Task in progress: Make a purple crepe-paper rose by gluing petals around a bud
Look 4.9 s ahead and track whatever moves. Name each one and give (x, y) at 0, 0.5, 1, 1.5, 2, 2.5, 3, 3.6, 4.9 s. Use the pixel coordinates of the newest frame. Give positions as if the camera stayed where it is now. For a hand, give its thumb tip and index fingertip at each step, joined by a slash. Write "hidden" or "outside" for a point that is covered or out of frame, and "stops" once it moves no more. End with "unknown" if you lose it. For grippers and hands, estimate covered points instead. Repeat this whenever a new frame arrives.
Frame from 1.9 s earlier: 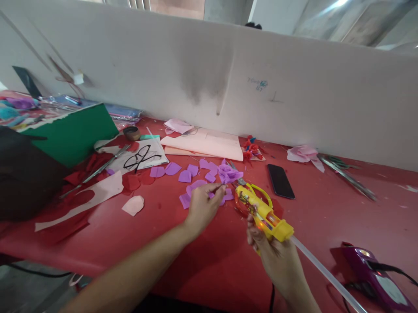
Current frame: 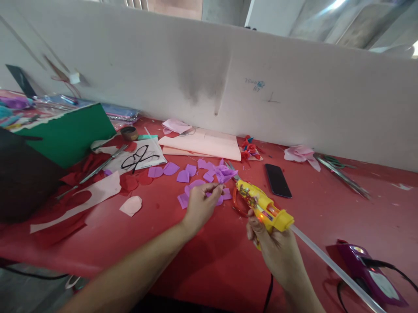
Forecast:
yellow hot glue gun: (263, 207) (256, 207) (255, 207) (257, 210) (257, 210) (268, 214) (255, 209) (280, 226) (262, 213)
right hand: (250, 216)/(246, 221) (243, 217)/(240, 225) (243, 217)/(241, 227) (244, 220)/(242, 233) (243, 219)/(243, 235) (253, 220)/(249, 224) (243, 219)/(239, 228) (266, 234)/(258, 234) (248, 221)/(244, 226)

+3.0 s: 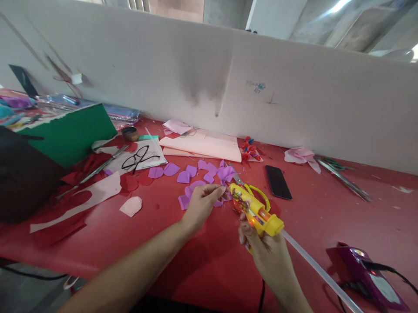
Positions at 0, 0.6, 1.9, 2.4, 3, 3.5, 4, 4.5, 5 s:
purple crepe-paper rose: (226, 174) (226, 174) (228, 175) (227, 174) (227, 175) (227, 174) (225, 173) (224, 172) (219, 167)
yellow hot glue gun: (255, 210) (279, 227) (260, 214) (262, 214) (262, 215) (263, 217) (265, 227) (304, 219) (303, 215)
left hand: (225, 188)/(228, 196) (226, 187)/(229, 194) (225, 190)/(228, 196) (224, 189)/(228, 196) (224, 189)/(227, 196) (224, 188)/(227, 197) (223, 188)/(226, 196) (223, 185)/(227, 190) (219, 179)/(223, 182)
right hand: (243, 220)/(239, 229) (266, 236)/(258, 236) (248, 223)/(244, 227) (249, 223)/(244, 230) (249, 224)/(245, 235) (249, 224)/(247, 240) (251, 238)/(246, 237) (285, 222)/(278, 227) (298, 213)/(304, 218)

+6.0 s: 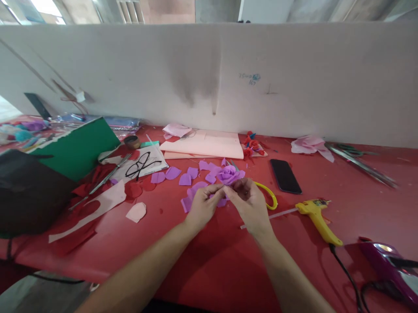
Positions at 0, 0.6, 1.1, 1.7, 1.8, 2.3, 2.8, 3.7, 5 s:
purple crepe-paper rose: (229, 175) (225, 183) (218, 177) (209, 170) (209, 169) (196, 161) (221, 186) (191, 160) (218, 174)
left hand: (228, 188)/(234, 191) (216, 189)/(219, 196) unknown
right hand: (227, 188)/(235, 188) (248, 180)/(244, 186) (236, 186)/(235, 183) (226, 188)/(220, 184) (224, 189)/(216, 188) (294, 173)/(287, 183) (225, 195)/(222, 185) unknown

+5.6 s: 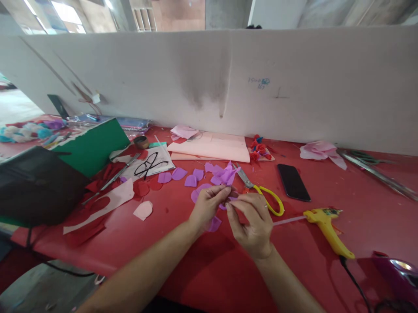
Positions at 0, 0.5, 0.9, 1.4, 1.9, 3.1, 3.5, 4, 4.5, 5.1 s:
purple crepe-paper rose: (225, 176) (234, 179) (234, 179) (235, 180) (236, 181) (229, 176) (224, 179) (214, 176) (215, 172) (227, 191)
left hand: (231, 189)/(236, 192) (236, 193)/(240, 203) (236, 193)/(241, 202) (237, 194)/(241, 203) (235, 194)/(242, 200) (231, 191)/(235, 193) (219, 188)/(224, 190) (211, 180)/(215, 182) (223, 183)/(226, 183) (230, 196)/(230, 196)
right hand: (231, 204)/(229, 201) (237, 194)/(244, 195) (239, 194)/(239, 192) (239, 196)/(240, 193) (239, 194)/(240, 195) (236, 206)/(228, 199) (249, 192)/(244, 192) (248, 188)/(243, 194) (228, 195)/(227, 189) (234, 199)/(227, 200)

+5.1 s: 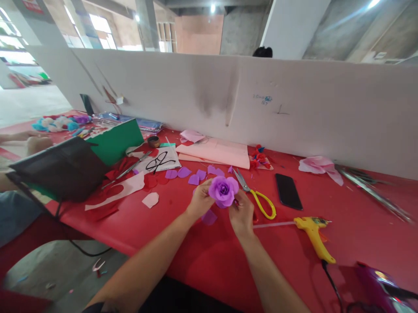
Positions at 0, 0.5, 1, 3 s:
purple crepe-paper rose: (223, 190) (226, 194) (226, 194) (210, 165)
left hand: (225, 195)/(225, 195) (224, 197)/(224, 196) (222, 194)/(221, 198) (207, 176)/(208, 178)
right hand: (229, 198)/(223, 198) (227, 199)/(221, 197) (227, 199)/(222, 197) (233, 190)/(236, 190)

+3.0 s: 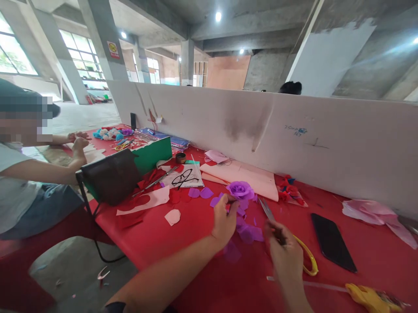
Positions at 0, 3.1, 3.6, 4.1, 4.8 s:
purple crepe-paper rose: (240, 191) (234, 192) (243, 200) (244, 200) (245, 205)
left hand: (236, 202)/(238, 204) (219, 198)/(225, 200) (226, 203)/(231, 208) (231, 201)/(235, 203) (242, 211)/(242, 207)

